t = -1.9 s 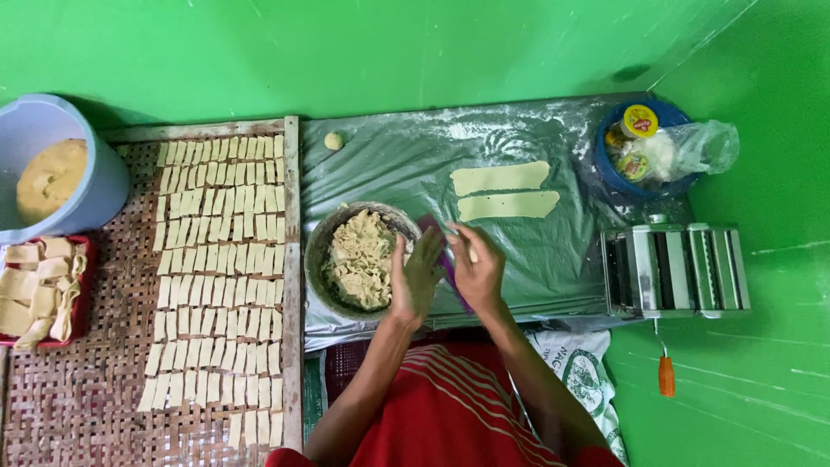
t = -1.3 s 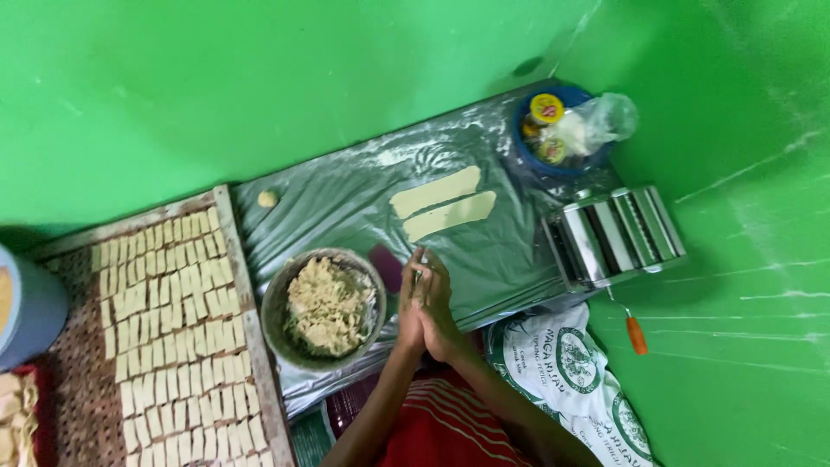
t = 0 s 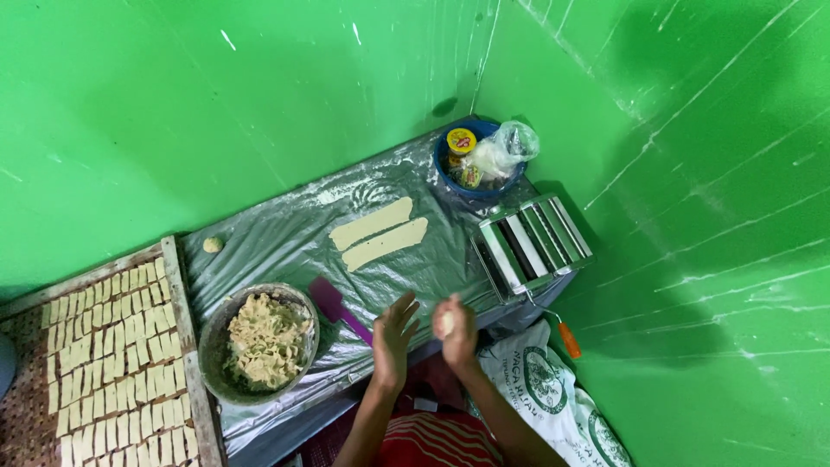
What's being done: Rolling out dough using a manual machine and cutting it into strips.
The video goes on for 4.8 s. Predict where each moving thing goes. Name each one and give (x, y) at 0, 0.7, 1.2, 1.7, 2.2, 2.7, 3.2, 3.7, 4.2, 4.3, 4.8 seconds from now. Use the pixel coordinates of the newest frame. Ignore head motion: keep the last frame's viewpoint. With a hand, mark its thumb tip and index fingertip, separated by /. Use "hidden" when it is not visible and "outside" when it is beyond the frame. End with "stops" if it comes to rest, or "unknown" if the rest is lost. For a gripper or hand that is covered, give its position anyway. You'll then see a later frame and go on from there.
piece of pale dough: (447, 322) hidden hidden (451, 305) (430, 282) (424, 297) (430, 304) (434, 319) (439, 328) (436, 328) (431, 330)
left hand: (381, 311)/(407, 293) (393, 291)/(412, 312) (369, 305)/(428, 295) (383, 286)/(412, 267) (423, 294)/(415, 272) (425, 302)/(425, 292) (434, 318)/(431, 302) (429, 333)/(431, 314) (442, 331)/(445, 319) (436, 330)/(439, 323) (437, 336)/(437, 323)
right hand: (457, 302)/(442, 324) (446, 308)/(450, 267) (418, 307)/(413, 295) (463, 276)/(447, 300) (436, 291)/(432, 270) (455, 283)/(446, 261) (442, 293)/(435, 287) (433, 344)/(420, 308) (424, 355)/(405, 302) (424, 353)/(403, 312) (415, 350)/(392, 308)

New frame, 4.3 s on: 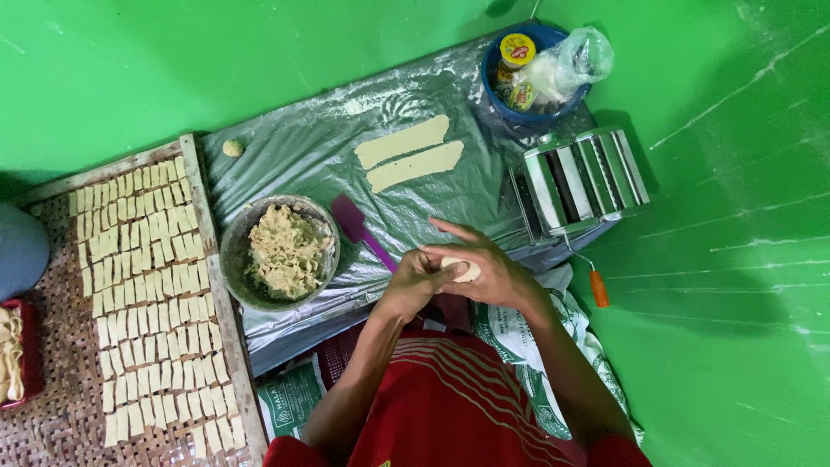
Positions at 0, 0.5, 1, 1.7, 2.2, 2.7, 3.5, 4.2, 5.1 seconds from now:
piece of pale dough: (460, 269) (455, 270) (460, 258) (465, 262) (458, 259) (441, 245) (449, 257) (446, 262) (476, 262)
left hand: (460, 270)/(464, 264) (460, 277)/(462, 263) (443, 255)/(447, 252) (446, 260)/(451, 255) (441, 253)/(451, 251) (440, 249)/(441, 239) (442, 249)/(450, 250) (468, 269)/(457, 227) (461, 256)/(466, 254)
right hand: (444, 291)/(428, 248) (435, 287)/(416, 242) (436, 271)/(427, 234) (444, 272)/(432, 245) (436, 273)/(428, 233) (467, 249)/(463, 234) (449, 277)/(449, 233) (443, 284)/(437, 228) (455, 279)/(447, 237)

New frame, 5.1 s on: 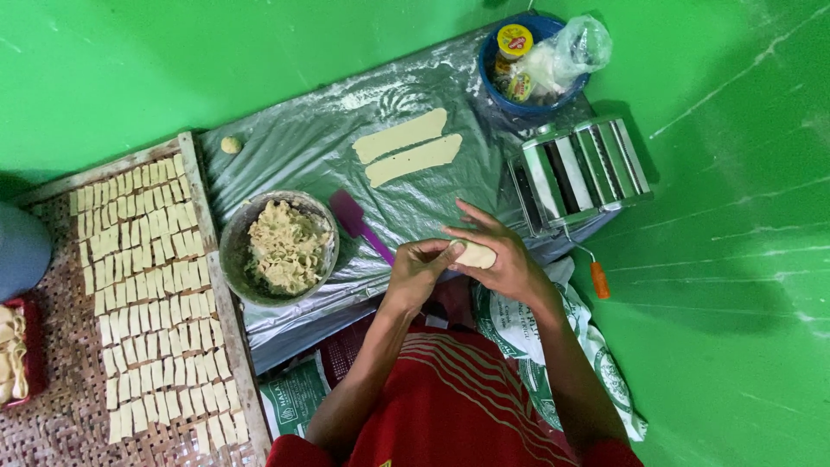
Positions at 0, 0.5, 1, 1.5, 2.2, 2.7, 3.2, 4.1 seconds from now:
piece of pale dough: (473, 254) (494, 235) (523, 210) (549, 177) stops
pasta machine crank with orange grip: (599, 279) (599, 279) (599, 279) (599, 279) (566, 273) (515, 303) (595, 300) (503, 318)
left hand: (458, 249)/(464, 247) (483, 240)/(487, 232) (505, 212)/(512, 209) (536, 194)/(547, 153) (544, 195)/(550, 166) (547, 195)/(552, 161) (552, 194)/(555, 171) (554, 191)/(560, 160)
right hand: (453, 273)/(443, 230) (496, 240)/(496, 227) (527, 218)/(536, 201) (545, 179)/(555, 167) (530, 273)/(576, 254) (498, 289)/(507, 301) (582, 278)/(584, 289) (491, 313)/(492, 314)

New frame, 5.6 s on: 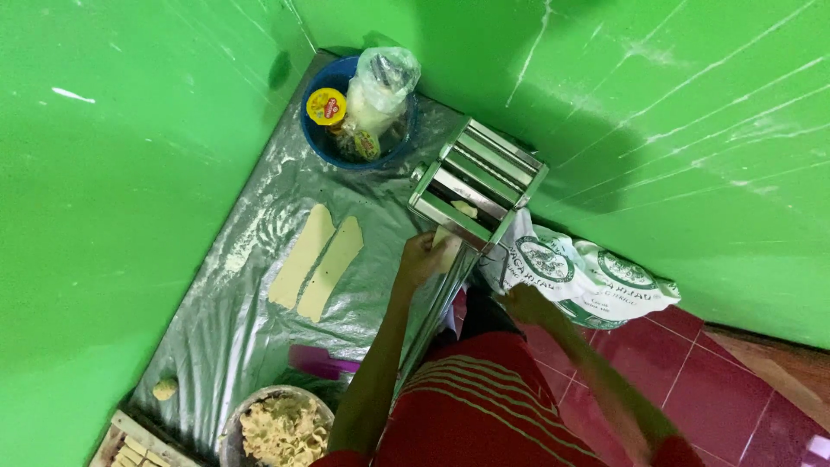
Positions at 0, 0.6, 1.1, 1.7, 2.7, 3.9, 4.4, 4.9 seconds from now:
piece of pale dough: (447, 243) (435, 248) (434, 256) (432, 249) (430, 270) (431, 284) (405, 295) (406, 312)
pasta machine crank with orange grip: (517, 302) (577, 270) (546, 244) (530, 299) (571, 251) stops
left hand: (447, 243)/(450, 242) (432, 256)/(434, 258) (430, 268)/(432, 272) (425, 273)/(430, 277) (424, 295)/(429, 295) (406, 327)/(411, 327) (399, 305)/(405, 291) (395, 309)/(407, 298)
right hand: (496, 295)/(516, 307) (553, 259)/(561, 262) (531, 239)/(540, 243) (508, 294)/(528, 303) (505, 278)/(499, 280) (452, 242)/(441, 241) (415, 296)/(399, 281) (414, 322)/(393, 310)

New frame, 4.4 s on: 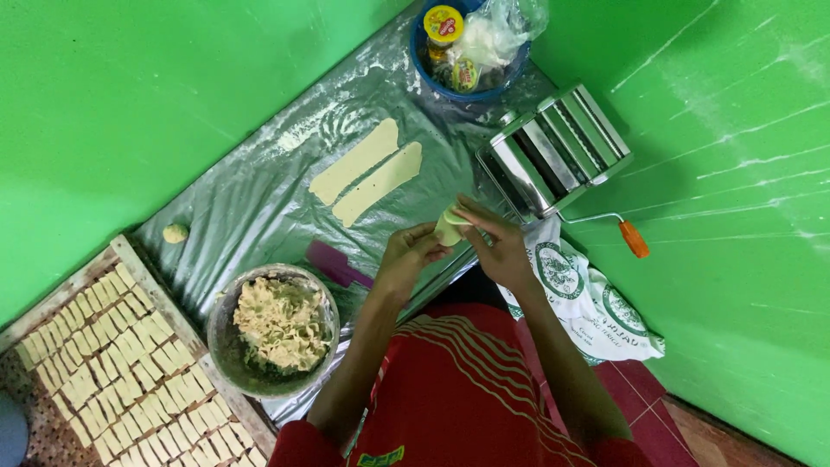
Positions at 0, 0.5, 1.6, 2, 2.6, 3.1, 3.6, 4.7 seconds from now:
piece of pale dough: (451, 226) (447, 241) (448, 230) (455, 220) (468, 223) (463, 226) (462, 226) (451, 220)
left hand: (439, 235)/(446, 226) (435, 236)/(446, 233) (430, 240)/(435, 234) (426, 228)/(421, 235) (441, 231)/(442, 221) (445, 233)/(433, 222) (444, 230)/(444, 220) (450, 234)/(448, 215)
right hand: (465, 227)/(457, 206) (455, 251)/(442, 229) (477, 213)/(461, 217) (487, 210)/(481, 210) (486, 216)/(474, 211) (482, 220)/(471, 215) (481, 222)/(471, 212) (458, 241)/(457, 210)

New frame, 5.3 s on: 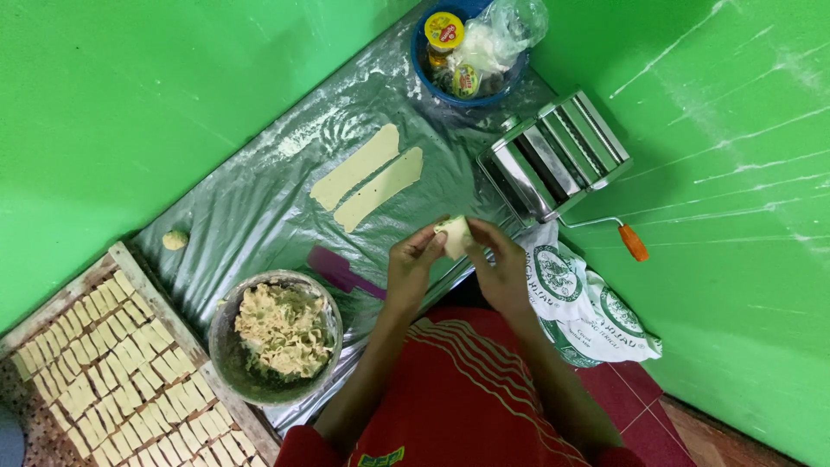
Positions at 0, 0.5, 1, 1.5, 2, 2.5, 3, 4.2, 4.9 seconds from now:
piece of pale dough: (454, 236) (460, 234) (464, 242) (461, 246) (460, 243) (463, 245) (447, 242) (496, 254) (511, 248)
left hand: (438, 235)/(443, 219) (461, 258)/(441, 215) (449, 254)/(448, 228) (447, 246)/(449, 234) (459, 252)/(456, 235) (462, 255)/(457, 235) (437, 243)/(436, 229) (482, 259)/(484, 250) (505, 256)/(507, 248)
right hand: (471, 243)/(473, 215) (462, 244)/(464, 231) (467, 245)/(462, 238) (463, 255)/(463, 242) (470, 257)/(473, 228) (477, 245)/(478, 237) (493, 263)/(499, 255) (493, 245)/(491, 235) (522, 235)/(516, 232)

